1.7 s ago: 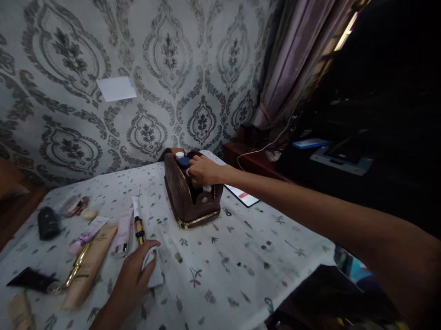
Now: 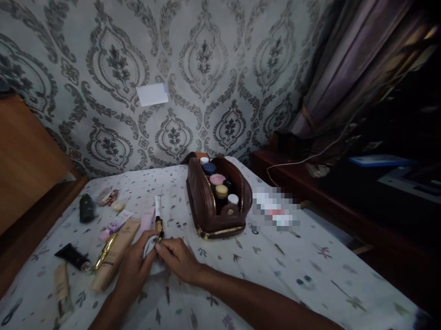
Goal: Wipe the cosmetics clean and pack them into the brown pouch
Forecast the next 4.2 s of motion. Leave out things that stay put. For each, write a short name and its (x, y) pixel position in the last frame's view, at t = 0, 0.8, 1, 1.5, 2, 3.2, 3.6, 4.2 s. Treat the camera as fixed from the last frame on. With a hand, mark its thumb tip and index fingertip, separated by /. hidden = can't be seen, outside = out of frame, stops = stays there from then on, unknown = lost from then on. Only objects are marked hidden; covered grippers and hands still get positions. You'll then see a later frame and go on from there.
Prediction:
white cleaning wipe: (153, 252) (133, 237) (128, 233) (115, 222) (104, 212) (142, 255) (145, 244) (149, 261)
small pink lip gloss: (110, 197) (110, 197) (110, 197) (111, 196) (116, 199) (154, 269) (157, 265) (155, 258)
left hand: (155, 244)/(159, 237) (129, 232)/(137, 221) (97, 215)/(109, 204) (111, 199)/(102, 203) (110, 208)/(104, 210) (148, 233)/(150, 230) (155, 241)/(154, 237) (146, 238)/(159, 241)
right hand: (154, 244)/(165, 260) (154, 238)/(162, 257) (154, 238)/(161, 257) (156, 236)/(163, 256) (153, 239)/(154, 253) (157, 275)/(151, 263) (159, 258)/(155, 256) (153, 269)/(154, 255)

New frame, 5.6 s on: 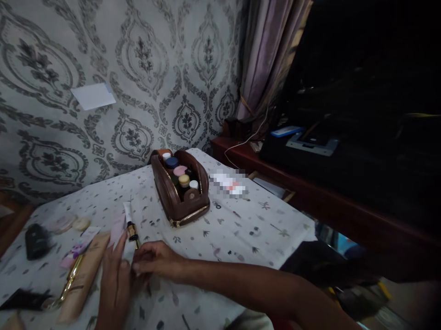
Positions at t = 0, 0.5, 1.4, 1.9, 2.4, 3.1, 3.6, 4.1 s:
white cleaning wipe: hidden (123, 248) (127, 257) (120, 261) (116, 259) (131, 255) (128, 259) (129, 263)
small pink lip gloss: (134, 271) (133, 266) (136, 249) (132, 264) (128, 264) (136, 246) (136, 243) (137, 242)
left hand: (122, 256)/(123, 233) (124, 254)/(120, 235) (123, 254)/(125, 250) (125, 251)/(121, 240) (110, 247)/(119, 242) (132, 250)/(140, 255) (130, 253)/(126, 243) (131, 254)/(133, 249)
right hand: (132, 271)/(136, 263) (134, 267)/(127, 265) (138, 255)/(135, 249) (130, 277)/(127, 276) (125, 274)/(129, 267) (132, 249)/(138, 246) (133, 248)/(135, 243) (131, 254)/(134, 245)

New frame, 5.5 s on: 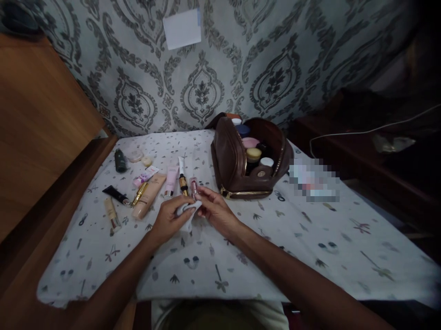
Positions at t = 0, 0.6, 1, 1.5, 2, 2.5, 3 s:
white cleaning wipe: (189, 213) (186, 212) (180, 205) (189, 214) (176, 202) (183, 209) (189, 215)
small pink lip gloss: (194, 191) (194, 192) (192, 203) (194, 192) (187, 204) (194, 197) (195, 191)
left hand: (194, 208)/(196, 204) (192, 206)/(193, 203) (183, 197)/(183, 196) (194, 210)/(196, 207) (180, 194)/(179, 194) (188, 201)/(188, 200) (194, 210)/(195, 208)
right hand: (194, 195)/(193, 191) (194, 196)/(187, 194) (191, 200)/(187, 194) (196, 194)/(192, 190) (189, 204)/(183, 196) (192, 198)/(190, 191) (194, 195)/(192, 191)

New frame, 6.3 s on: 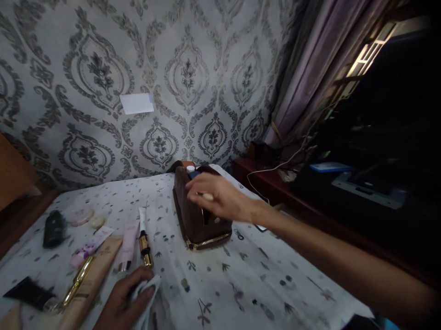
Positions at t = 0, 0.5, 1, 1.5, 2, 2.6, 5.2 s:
white cleaning wipe: (145, 298) (146, 305) (146, 312) (109, 321) outside outside hidden
large beige cosmetic tube: (92, 280) (92, 280) (92, 280) (92, 280) (92, 280) (92, 280) (93, 309)

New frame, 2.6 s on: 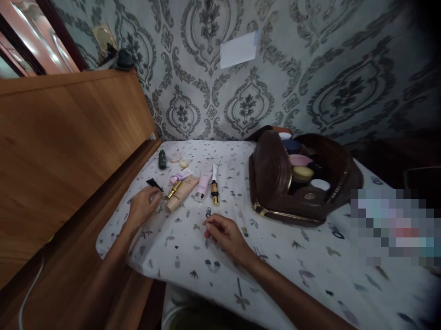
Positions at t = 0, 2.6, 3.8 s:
large beige cosmetic tube: (182, 192) (183, 208) (219, 198)
right hand: (204, 223)/(204, 228) (200, 240)/(198, 211) (220, 218)/(219, 202)

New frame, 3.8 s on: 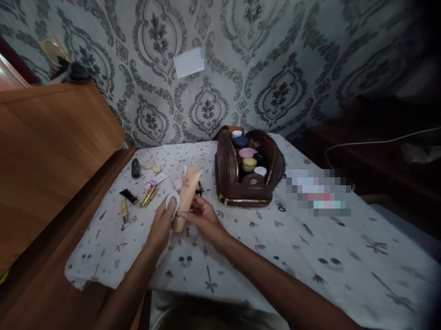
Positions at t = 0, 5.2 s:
large beige cosmetic tube: (187, 196) (233, 184)
right hand: (180, 214)/(182, 200) (258, 203)/(237, 202)

